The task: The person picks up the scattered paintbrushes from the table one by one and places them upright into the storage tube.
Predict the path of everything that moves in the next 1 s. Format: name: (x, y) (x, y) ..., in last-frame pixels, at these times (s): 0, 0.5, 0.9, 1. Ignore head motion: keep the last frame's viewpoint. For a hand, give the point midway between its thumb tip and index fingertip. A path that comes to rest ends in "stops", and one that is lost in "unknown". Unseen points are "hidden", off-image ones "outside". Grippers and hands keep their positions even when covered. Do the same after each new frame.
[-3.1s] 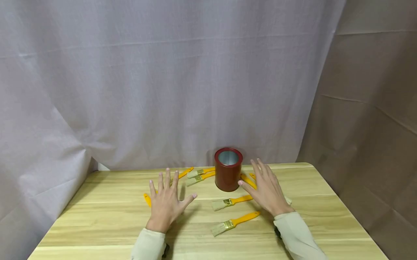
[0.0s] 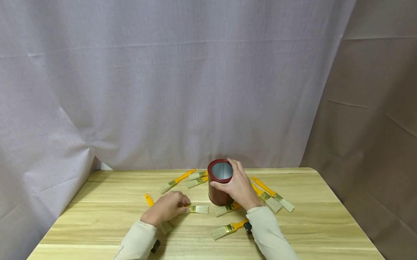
yellow-handled paintbrush: (186, 209) (188, 209) (188, 202) (187, 199)
left hand: (197, 208) (199, 211) (200, 202) (200, 199)

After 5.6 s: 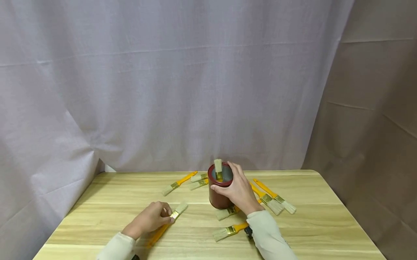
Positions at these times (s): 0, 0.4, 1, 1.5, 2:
yellow-handled paintbrush: (167, 223) (173, 226) (178, 226) (177, 211) (184, 177)
left hand: (180, 219) (185, 216) (189, 221) (190, 202) (193, 172)

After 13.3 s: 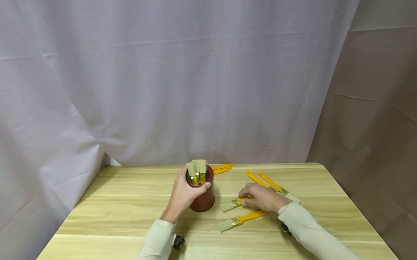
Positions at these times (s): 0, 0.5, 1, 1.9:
yellow-handled paintbrush: (244, 200) (244, 203) (244, 201) (232, 149)
right hand: (246, 201) (246, 205) (245, 201) (236, 143)

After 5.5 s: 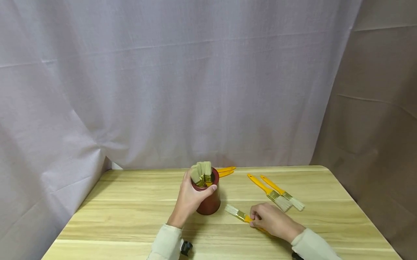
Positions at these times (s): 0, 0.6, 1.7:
yellow-handled paintbrush: (250, 220) (253, 220) (242, 175)
right hand: (257, 223) (255, 214) (246, 167)

